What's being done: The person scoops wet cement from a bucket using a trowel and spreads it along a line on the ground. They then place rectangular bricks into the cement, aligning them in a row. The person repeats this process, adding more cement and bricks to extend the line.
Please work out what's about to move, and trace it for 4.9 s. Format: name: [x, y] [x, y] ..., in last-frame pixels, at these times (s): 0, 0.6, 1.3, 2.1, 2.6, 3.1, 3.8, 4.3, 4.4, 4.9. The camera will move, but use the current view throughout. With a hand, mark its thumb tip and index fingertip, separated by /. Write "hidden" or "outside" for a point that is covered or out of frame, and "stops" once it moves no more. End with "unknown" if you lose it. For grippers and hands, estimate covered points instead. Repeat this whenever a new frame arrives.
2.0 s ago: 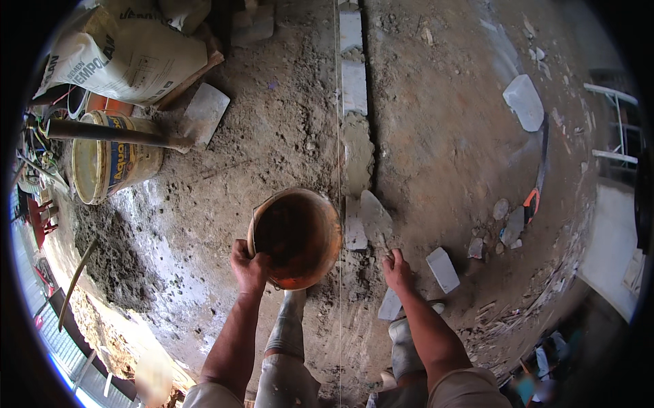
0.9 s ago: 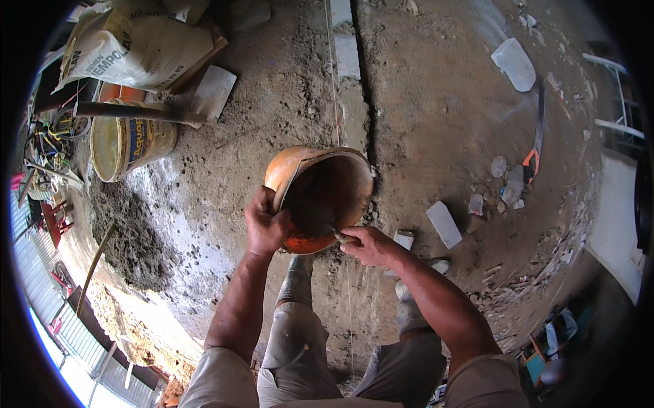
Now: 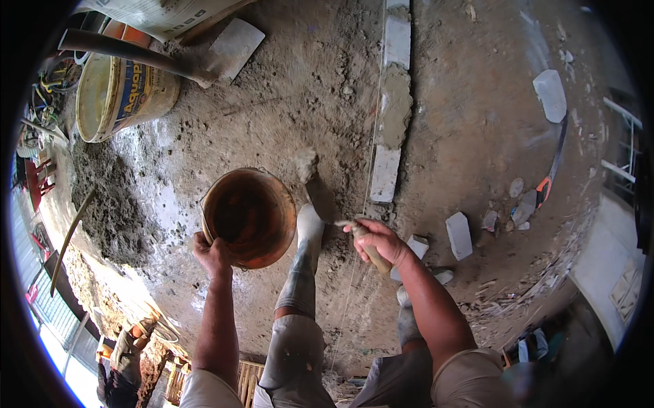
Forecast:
orange cement bucket: [248, 218] [269, 214] [277, 222] [283, 221] [285, 219] [291, 219] [296, 217] [296, 216] [298, 215] [307, 209]
wooden-handled trowel: [323, 204] [386, 186] [397, 181] [377, 158] [378, 170] [384, 150] [374, 156] [385, 160] [384, 159] [410, 181]
left hand: [217, 241]/[212, 239] [234, 234]/[228, 234] [244, 240]/[239, 239] [249, 239]/[245, 238] [251, 237]/[246, 237] [255, 235]/[250, 235] [261, 231]/[256, 232] [261, 230]/[256, 231] [262, 229]/[257, 229] [271, 220]/[264, 220]
right hand: [362, 238]/[346, 228] [374, 236]/[382, 222] [407, 225]/[414, 212] [389, 193]/[398, 182] [388, 206]/[397, 194] [395, 188]/[403, 180] [387, 195]/[395, 183] [399, 196]/[406, 185] [400, 192]/[406, 181] [427, 233]/[436, 215]

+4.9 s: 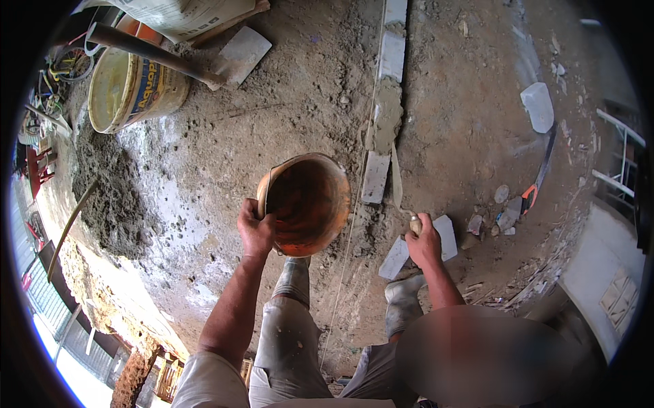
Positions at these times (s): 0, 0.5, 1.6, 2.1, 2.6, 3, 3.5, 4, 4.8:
orange cement bucket: [304, 204] [356, 208] [286, 271] [241, 212] [253, 226] [288, 258] [324, 304] [309, 285] [303, 266]
wooden-handled trowel: [396, 184] [404, 171] [310, 240] [281, 225] [289, 206] [276, 253] [326, 310] [376, 300] [312, 269]
left hand: [271, 213]/[265, 212] [279, 212]/[274, 201] [226, 282]/[217, 283] [154, 239]/[139, 243] [177, 238]/[164, 244] [217, 265]/[209, 265] [275, 328]/[268, 334] [280, 296]/[277, 295] [277, 276]/[274, 275]
right hand: [410, 231]/[419, 215] [430, 244]/[430, 210] [357, 308]/[348, 289] [328, 313]/[316, 286] [333, 299]/[329, 270] [320, 310]/[313, 287] [374, 356]/[372, 339] [380, 331]/[385, 320] [333, 303]/[338, 287]

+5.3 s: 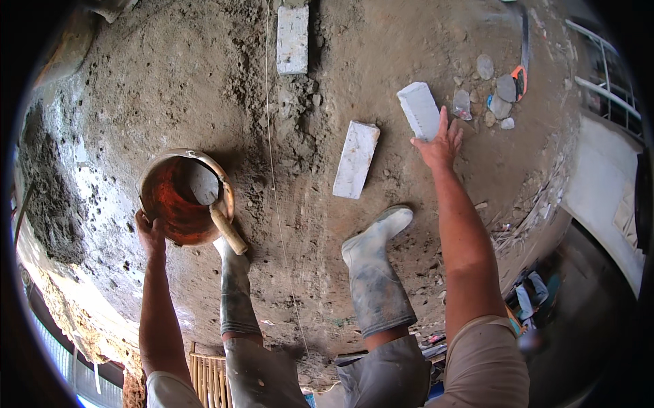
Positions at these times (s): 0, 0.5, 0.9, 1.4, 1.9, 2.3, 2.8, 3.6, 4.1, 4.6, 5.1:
light gray rectangular brick: [420, 111] [426, 150] [367, 189] [318, 161] [319, 162] [306, 129] [302, 129] [300, 124] stops
left hand: [156, 219]/[147, 208] [157, 227]/[136, 218] [315, 234]/[294, 199] [330, 206]/[301, 172] [322, 200]/[297, 196] [309, 166]/[295, 168] [304, 165]/[295, 168] [304, 261]/[291, 245] [200, 354]/[190, 338] [221, 364]/[214, 353] [240, 374]/[233, 364]
right hand: [417, 140]/[445, 108] [439, 160]/[421, 154] [373, 206]/[372, 180] [316, 181]/[340, 164] [311, 175]/[347, 155] [297, 143]/[333, 119] [292, 145]/[325, 121] [349, 183]/[377, 158] [465, 291]/[498, 255] [419, 251]/[462, 185] [453, 179]/[485, 131]

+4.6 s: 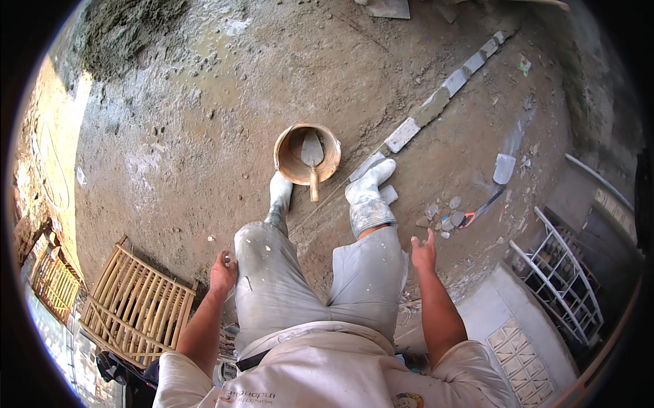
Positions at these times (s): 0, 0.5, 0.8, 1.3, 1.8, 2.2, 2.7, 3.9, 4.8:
light gray rectangular brick: [366, 166] [366, 166] [366, 166] [366, 166] [366, 166] [366, 166] [366, 166] [365, 159] [355, 186]
left hand: [235, 264]/[228, 254] [251, 277]/[242, 269] [250, 259]/[242, 249] [197, 190]/[189, 174] [195, 191]/[187, 175] [225, 201]/[213, 192] [319, 198]/[310, 185] [366, 176]/[371, 157] [362, 190]/[359, 184]
right hand: [413, 239]/[431, 230] [427, 228]/[442, 222] [436, 237]/[450, 233] [419, 259]/[434, 252] [392, 296]/[401, 290] [365, 305]/[365, 303] [330, 360]/[328, 358] [333, 270]/[325, 269] [333, 266]/[329, 264]

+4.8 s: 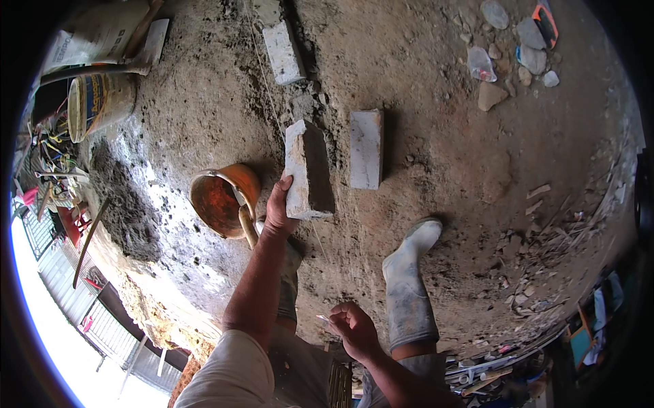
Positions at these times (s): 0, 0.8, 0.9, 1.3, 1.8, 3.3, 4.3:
light gray rectangular brick: [308, 170] [340, 221] [340, 222] [342, 226] [343, 219] [448, 231] [219, 292]
left hand: [288, 179]/[302, 167] [352, 242]/[332, 226] [354, 246]/[333, 230] [358, 288]/[340, 276] [353, 234]/[324, 219] [460, 239]/[475, 234] [187, 300]/[204, 291]
right hand: [331, 317]/[332, 313] [336, 321]/[336, 318] [337, 320]/[337, 318] [335, 317]/[336, 315] [334, 319]/[335, 316] [482, 301]/[486, 295] [258, 236]/[272, 221]

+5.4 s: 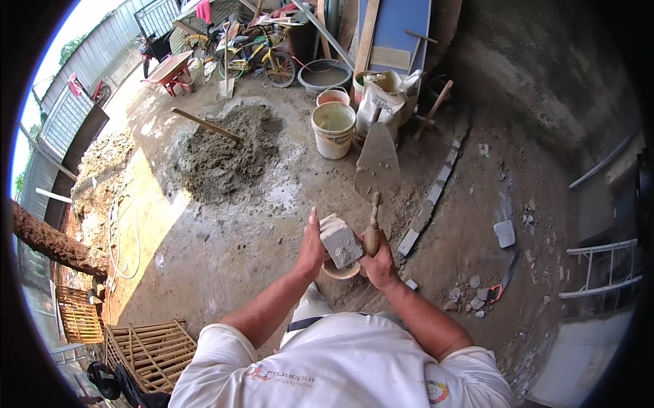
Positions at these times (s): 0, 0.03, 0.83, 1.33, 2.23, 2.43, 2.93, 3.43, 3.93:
wooden-handled trowel: [377, 171] [375, 168] [335, 153] [287, 181] hidden hidden [146, 170] [160, 182] [97, 174]
light gray rectangular brick: [340, 241] [337, 241] [289, 197] [268, 211] [158, 266] [151, 260] [116, 244] [92, 231] [79, 213]
left hand: [311, 218]/[326, 214] [306, 218]/[320, 213] [295, 217]/[273, 193] [275, 229]/[251, 211] [169, 268]/[154, 272] [161, 260]/[148, 265] [123, 242]/[116, 251] [96, 229]/[91, 236] [82, 212]/[78, 217]
right hand: [355, 255]/[360, 232] [352, 251]/[357, 230] [336, 235]/[347, 218] [315, 247]/[317, 228] [309, 215]/[317, 208] [285, 209]/[294, 204] [162, 181]/[163, 174] [162, 190]/[167, 184] [104, 178]/[106, 174]

